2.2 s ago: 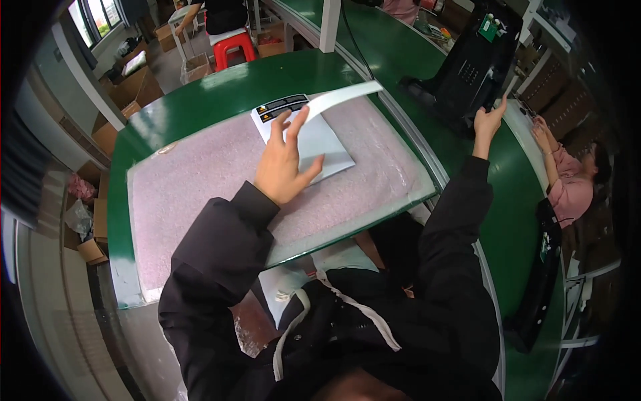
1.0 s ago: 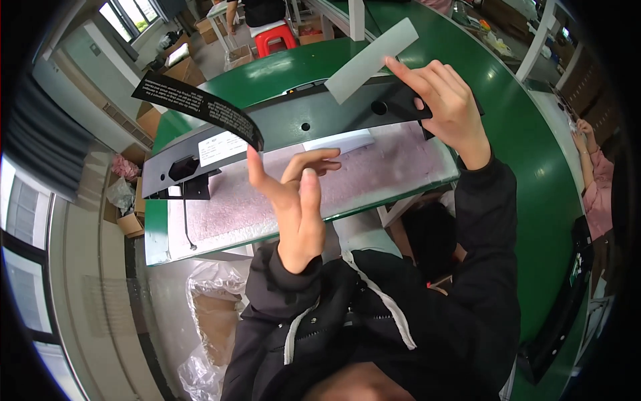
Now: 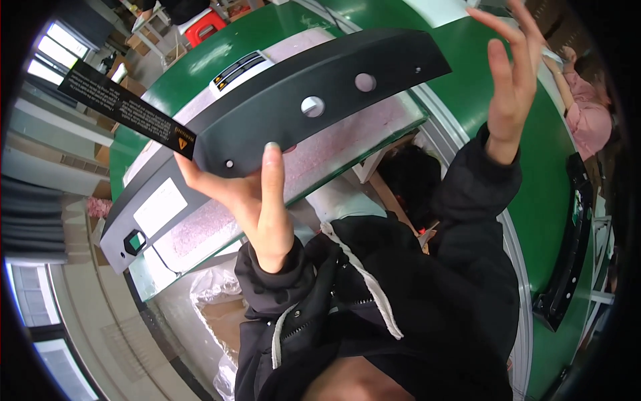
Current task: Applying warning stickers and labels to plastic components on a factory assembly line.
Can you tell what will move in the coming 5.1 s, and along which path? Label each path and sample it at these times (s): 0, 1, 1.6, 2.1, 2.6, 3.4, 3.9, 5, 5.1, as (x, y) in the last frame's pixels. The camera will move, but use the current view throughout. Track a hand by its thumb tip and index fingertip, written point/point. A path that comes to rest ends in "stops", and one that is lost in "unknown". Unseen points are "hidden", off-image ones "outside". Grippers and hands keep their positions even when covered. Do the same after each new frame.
curved black plastic panel: (255, 125) (236, 144) (232, 145) (242, 139) (248, 143) (247, 142) (254, 128) (418, 48) (469, 32)
black warning sticker: (441, 8) (323, 116) (318, 119) (319, 119) (315, 123) (316, 121) (332, 109) (517, 186) (526, 190)
black warning sticker: (128, 108) (137, 112) (123, 132) (127, 127) (129, 128) (138, 127) (133, 134) hidden hidden
left hand: (266, 149)/(182, 139) (276, 157)/(181, 143) (269, 151)/(174, 153) (268, 156)/(180, 145) (262, 156)/(176, 151) (270, 156)/(182, 141) (254, 164)/(177, 154) (490, 128)/(431, 8) (518, 122)/(478, 11)
right hand: (488, 38)/(480, 4) (325, 107)/(338, 89) (327, 111)/(324, 83) (352, 91)/(356, 47) (350, 96)/(354, 47) (373, 95)/(390, 54) (318, 156)/(294, 123) (519, 88)/(486, 90) (532, 90)/(500, 94)

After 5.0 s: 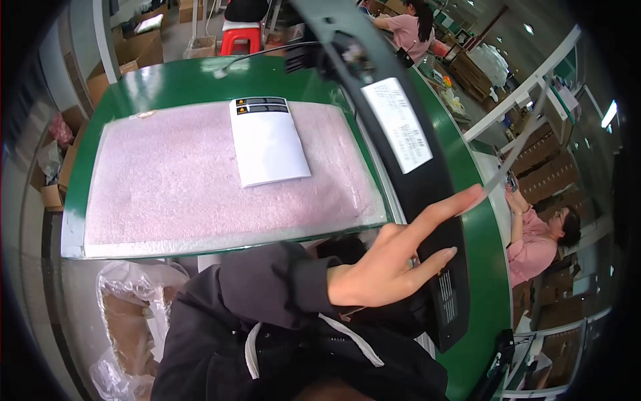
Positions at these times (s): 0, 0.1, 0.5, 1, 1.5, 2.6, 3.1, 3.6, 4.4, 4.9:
curved black plastic panel: (416, 170) (460, 173) (473, 194) (461, 179) (428, 185) hidden hidden hidden hidden hidden
black warning sticker: (521, 140) (536, 158) (424, 117) (363, 140) (336, 138) (294, 77) (280, 79) (278, 44) (293, 50) (432, 39)
white sticker backing sheet: (268, 140) (268, 140) (268, 140) (268, 140) (268, 140) (275, 128) (280, 99) (269, 105) (268, 110) (129, 206)
black warning sticker: (261, 109) (261, 109) (261, 109) (261, 109) (261, 109) (264, 90) (272, 97) (264, 105) (255, 85) (364, 79)
black warning sticker: (260, 101) (260, 101) (260, 101) (260, 101) (260, 101) (261, 79) (267, 76) (268, 95) (272, 90) (359, 48)
left hand: (444, 251)/(453, 167) (466, 252)/(478, 173) (385, 179)/(389, 135) (330, 171)/(336, 151) (302, 157)/(307, 148) (247, 103)/(248, 103) (253, 104)/(254, 107) (261, 117)/(262, 118) (267, 120)/(266, 114) (89, 248)/(90, 244)
right hand: (477, 227)/(449, 220) (487, 230)/(459, 226) (482, 232)/(467, 246) (470, 193)/(468, 202) (414, 126)/(413, 114) (288, 120)/(295, 87) (278, 131)/(291, 82) (262, 116)/(279, 61) (276, 103)/(295, 59) (394, 54)/(422, 48)

